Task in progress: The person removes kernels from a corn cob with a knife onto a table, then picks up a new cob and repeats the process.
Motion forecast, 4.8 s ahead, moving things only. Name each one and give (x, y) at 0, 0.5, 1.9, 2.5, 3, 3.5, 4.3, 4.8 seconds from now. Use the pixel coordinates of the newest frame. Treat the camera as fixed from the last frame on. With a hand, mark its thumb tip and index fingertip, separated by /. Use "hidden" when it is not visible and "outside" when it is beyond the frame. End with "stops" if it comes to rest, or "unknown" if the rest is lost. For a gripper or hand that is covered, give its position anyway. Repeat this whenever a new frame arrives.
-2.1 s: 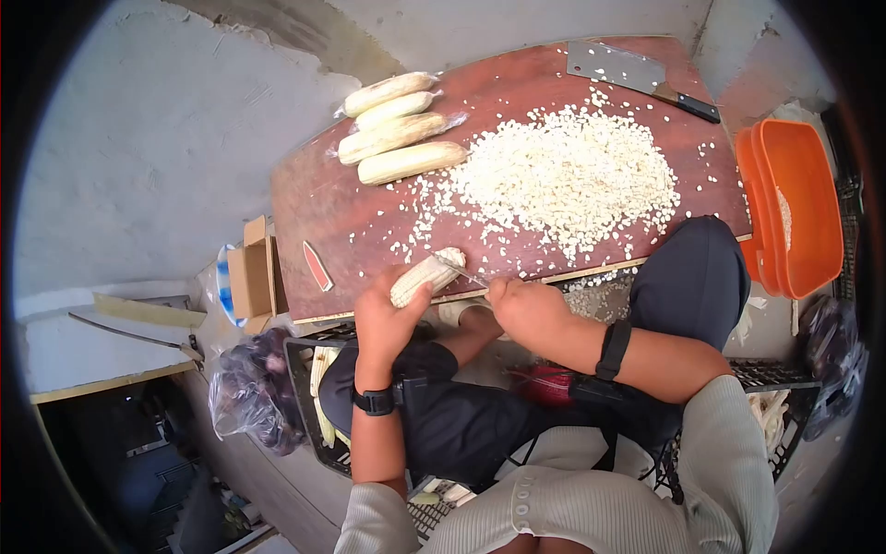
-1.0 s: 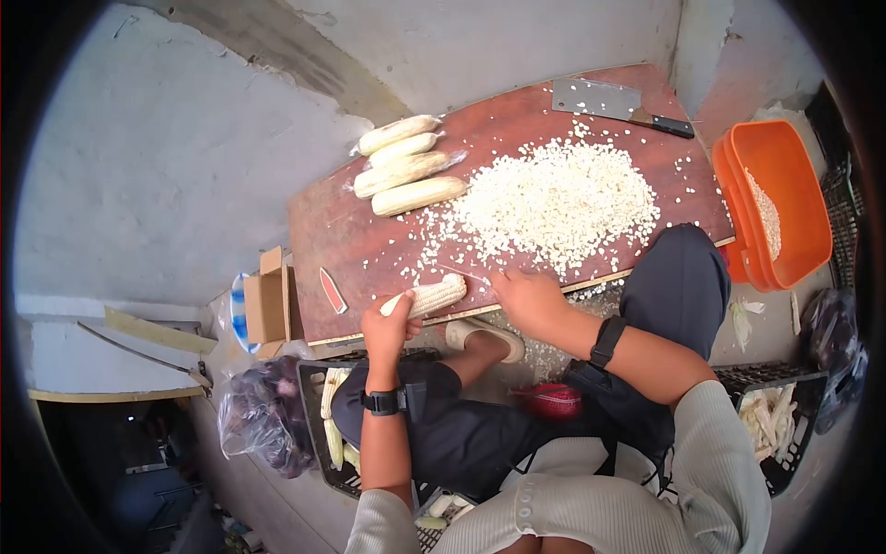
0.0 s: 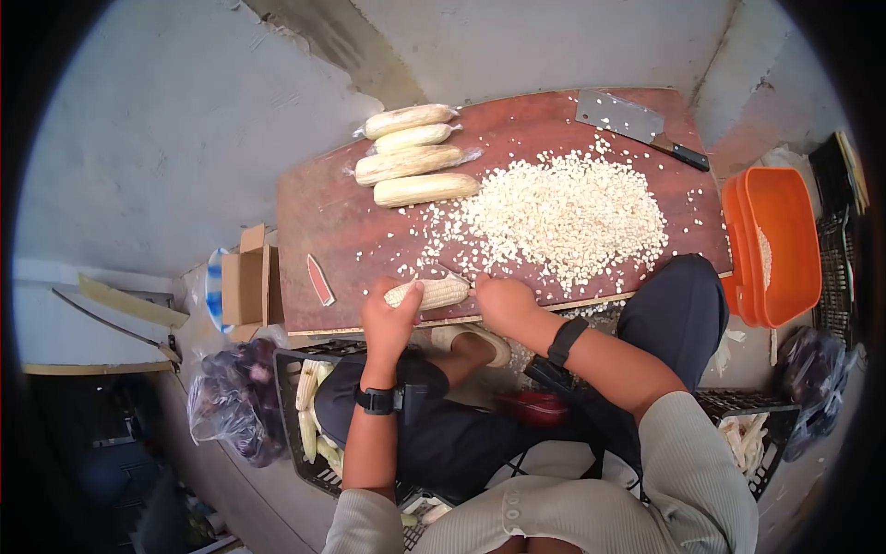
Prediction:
husked white corn cob: (429, 294) (434, 311) (430, 321) (429, 324) (431, 309) (427, 316) (422, 302) (428, 302)
small paring knife: (464, 280) (482, 288) (467, 290) (482, 310) (454, 283) (475, 289) (460, 302) (445, 276)
left hand: (417, 284)/(408, 290) (429, 313)/(412, 307) (432, 330)/(414, 315) (435, 335)/(416, 324) (439, 319)/(421, 309) (418, 321)/(399, 319) (428, 314)/(415, 303) (434, 309)/(420, 300)
right hand: (473, 294)/(488, 292) (502, 304)/(511, 300) (488, 306)/(501, 311) (495, 328)/(514, 327) (469, 302)/(489, 300) (480, 296)/(495, 294) (475, 324)/(493, 320) (465, 296)/(479, 296)

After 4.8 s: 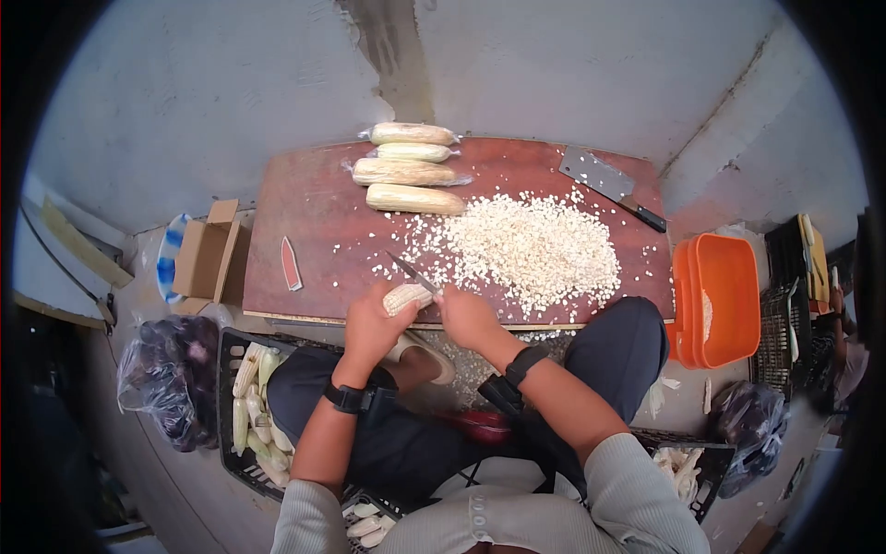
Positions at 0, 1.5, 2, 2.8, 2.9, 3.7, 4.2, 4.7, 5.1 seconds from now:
husked white corn cob: (407, 298) (400, 291) (397, 296) (394, 292) (393, 291) (386, 298) (382, 293) (386, 281) (387, 286)
small paring knife: (422, 280) (426, 284) (441, 283) (437, 304) (432, 299) (434, 276) (439, 304) (434, 291) (418, 272)
left hand: (413, 305)/(399, 296) (399, 296)/(385, 288) (390, 294)/(372, 297) (400, 301)/(382, 296) (400, 300)/(382, 295) (385, 302)/(368, 300) (383, 293)/(367, 288) (392, 281)/(376, 277) (384, 280)/(371, 279)
right hand: (438, 301)/(450, 304) (440, 303)/(445, 301) (455, 304)/(462, 300) (447, 321)/(461, 321) (443, 320)/(459, 319) (445, 303)/(458, 307) (454, 327)/(465, 315) (439, 305)/(456, 301) (431, 293)/(445, 299)

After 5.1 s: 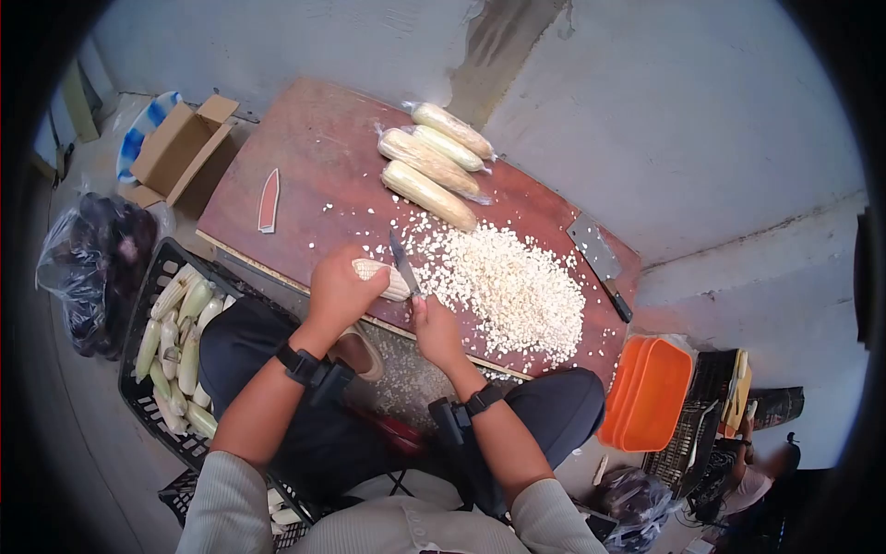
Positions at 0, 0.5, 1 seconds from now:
small paring knife: (407, 271) (424, 313) (429, 318)
left hand: (382, 271)/(366, 263) (374, 279)/(358, 281) (387, 298)/(370, 277)
right hand: (414, 299)/(421, 309) (431, 338)/(446, 342) (436, 345)/(452, 352)

